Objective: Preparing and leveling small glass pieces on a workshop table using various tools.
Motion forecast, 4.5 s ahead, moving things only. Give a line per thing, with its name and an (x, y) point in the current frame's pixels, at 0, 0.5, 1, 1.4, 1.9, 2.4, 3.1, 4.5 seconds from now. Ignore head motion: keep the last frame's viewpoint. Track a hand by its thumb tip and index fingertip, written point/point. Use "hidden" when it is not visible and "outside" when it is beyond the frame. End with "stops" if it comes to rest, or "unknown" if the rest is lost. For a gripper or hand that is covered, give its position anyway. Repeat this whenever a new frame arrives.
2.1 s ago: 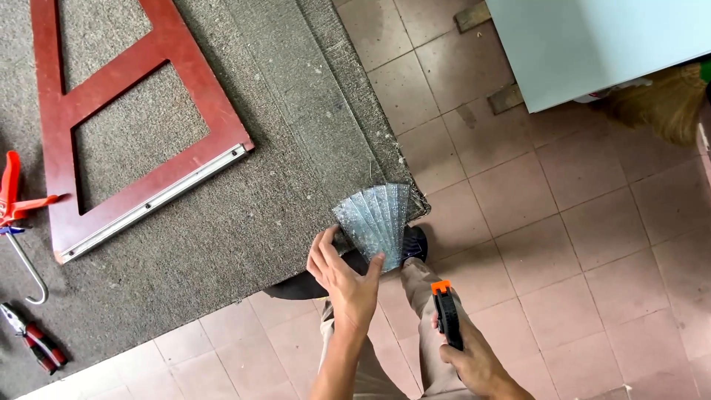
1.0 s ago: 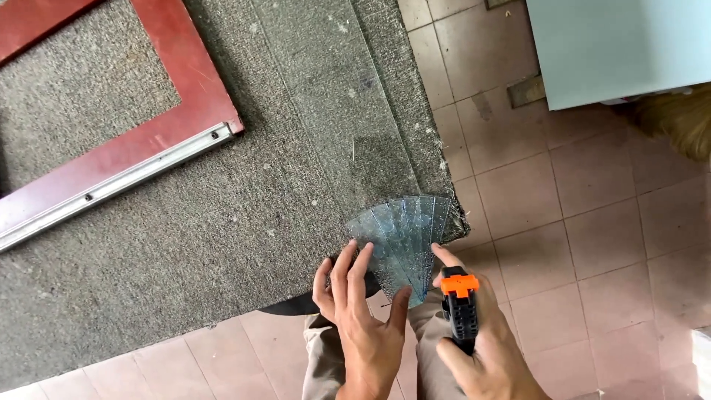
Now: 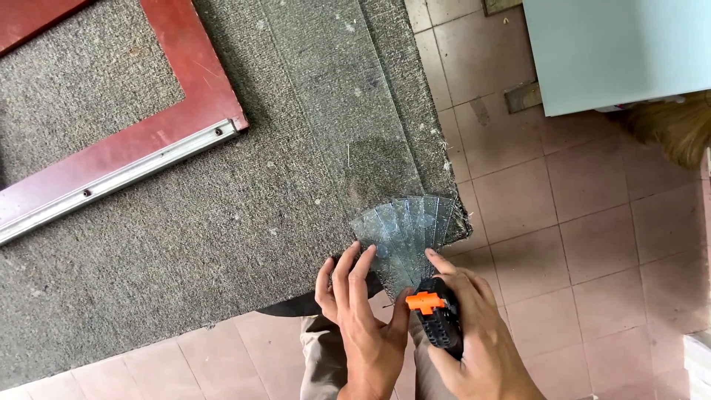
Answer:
black spring clamp with orange tips: (437, 316) (444, 308) (449, 302) (448, 302) (448, 304) (448, 305) (475, 304) (477, 299)
left hand: (404, 289)/(373, 250) (411, 294)/(371, 253) (425, 312)/(396, 259) (424, 301)/(411, 276) (421, 300)/(413, 278) (425, 303)/(414, 279) (429, 298)/(418, 275) (433, 290)/(422, 274)
right hand: (430, 324)/(422, 282) (446, 337)/(424, 272) (449, 336)/(428, 267) (450, 336)/(425, 272) (450, 336)/(430, 261) (453, 338)/(429, 267) (471, 333)/(440, 248) (476, 330)/(441, 250)

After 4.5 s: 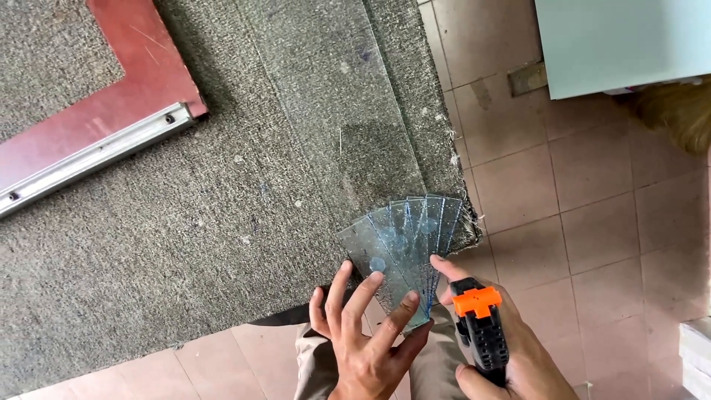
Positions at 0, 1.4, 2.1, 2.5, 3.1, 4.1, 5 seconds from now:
black spring clamp with orange tips: (481, 328) (488, 328) (484, 326) (481, 326) (474, 328) (502, 362) (431, 360)
left hand: (429, 319)/(417, 299) (431, 321)/(416, 298) (431, 323)/(413, 304) (424, 319)/(421, 305) (407, 309)/(356, 278) (403, 313)/(347, 277) (405, 311)/(348, 274)
right hand: (480, 366)/(438, 266) (473, 366)/(442, 270) (477, 365)/(442, 304) (480, 371)/(436, 277) (476, 373)/(436, 281) outside/(454, 357) (432, 387)/(426, 387)

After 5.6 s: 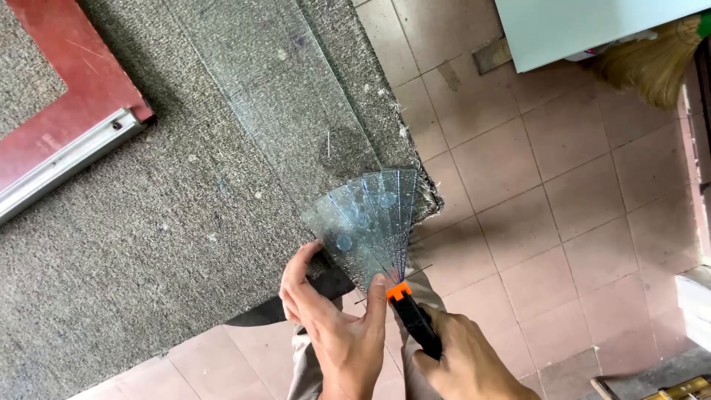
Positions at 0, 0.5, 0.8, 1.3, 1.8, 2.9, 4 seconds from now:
left hand: (379, 278)/(314, 246) (380, 279)/(315, 248) (378, 278)/(314, 247) (379, 280)/(315, 248) (379, 279)/(338, 236) (379, 281)/(351, 233) (318, 318)/(269, 284)
right hand: (432, 355)/(417, 342) (424, 356)/(405, 330) (421, 354)/(403, 329) (425, 352)/(414, 337) (418, 345)/(411, 331) (410, 349)/(394, 283) (513, 296)/(482, 254)

